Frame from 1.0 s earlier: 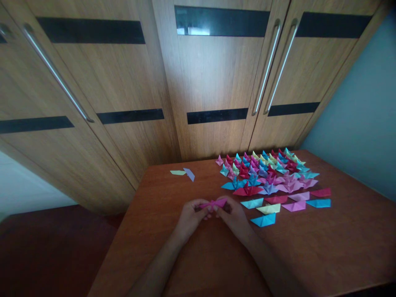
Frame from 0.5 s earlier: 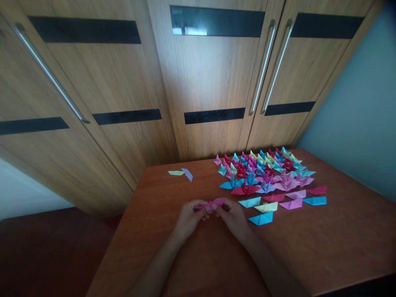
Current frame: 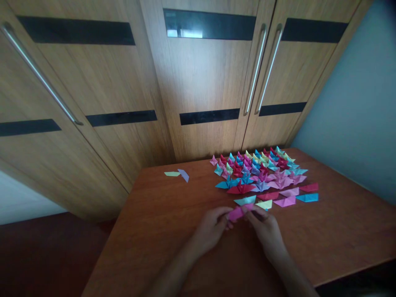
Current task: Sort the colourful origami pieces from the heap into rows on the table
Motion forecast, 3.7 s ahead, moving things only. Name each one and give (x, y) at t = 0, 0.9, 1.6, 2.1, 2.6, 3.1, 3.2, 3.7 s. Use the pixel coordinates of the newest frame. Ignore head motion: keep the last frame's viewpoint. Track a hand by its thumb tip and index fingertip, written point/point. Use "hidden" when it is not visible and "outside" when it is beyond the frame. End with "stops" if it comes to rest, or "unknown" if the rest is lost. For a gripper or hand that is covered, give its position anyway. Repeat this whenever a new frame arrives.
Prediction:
pink origami boat: (239, 213) (282, 214) (285, 213) (280, 214) stops
lavender origami boat: (184, 175) (184, 175) (184, 175) (184, 175) (193, 194) (195, 197) (196, 196) (207, 200)
left hand: (230, 215)/(239, 217) (317, 265)/(294, 224) (236, 212)/(240, 203) (196, 192)/(195, 183) (194, 197)/(193, 191) (193, 200)/(197, 196) (195, 200)/(198, 197) (211, 204)/(210, 203)
right hand: (244, 209)/(241, 212) (291, 214)/(294, 215) (268, 210)/(266, 203) (209, 217)/(201, 206) (209, 207)/(204, 202) (211, 207)/(205, 203) (211, 205)/(206, 200) (212, 200)/(211, 202)

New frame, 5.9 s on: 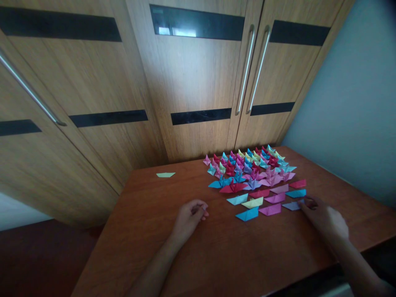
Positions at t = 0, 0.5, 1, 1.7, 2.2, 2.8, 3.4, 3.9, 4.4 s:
pale yellow-green origami boat: (166, 175) (166, 175) (166, 175) (175, 187) (191, 206) (189, 209) (205, 212) (252, 210) (319, 203)
left hand: (207, 205)/(208, 210) (208, 206)/(209, 211) (187, 193)/(189, 191) (177, 196)/(178, 190) (185, 210)/(189, 202) (184, 212)/(187, 209) (205, 217)/(203, 222) (249, 218)/(249, 222) (217, 205)/(220, 208)
right hand: (301, 204)/(305, 201) (300, 203)/(304, 200) (266, 198)/(263, 191) (198, 206)/(192, 203) (201, 206)/(196, 201) (198, 209)/(197, 194) (204, 213)/(205, 217) (255, 210)/(253, 212) (325, 201)/(330, 202)

